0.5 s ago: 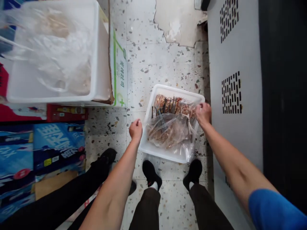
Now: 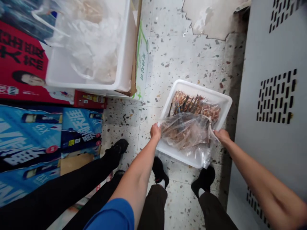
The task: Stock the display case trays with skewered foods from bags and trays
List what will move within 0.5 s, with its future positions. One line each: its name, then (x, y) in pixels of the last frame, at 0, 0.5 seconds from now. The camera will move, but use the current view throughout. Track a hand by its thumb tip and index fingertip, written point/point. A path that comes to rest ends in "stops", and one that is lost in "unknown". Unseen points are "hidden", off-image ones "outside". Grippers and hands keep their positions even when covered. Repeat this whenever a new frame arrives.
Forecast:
white plastic tray of meat skewers with clear bag: (192, 124) (170, 134)
left hand: (160, 127)/(160, 127) (144, 146)/(144, 146)
right hand: (214, 131)/(215, 134) (195, 136)/(196, 136)

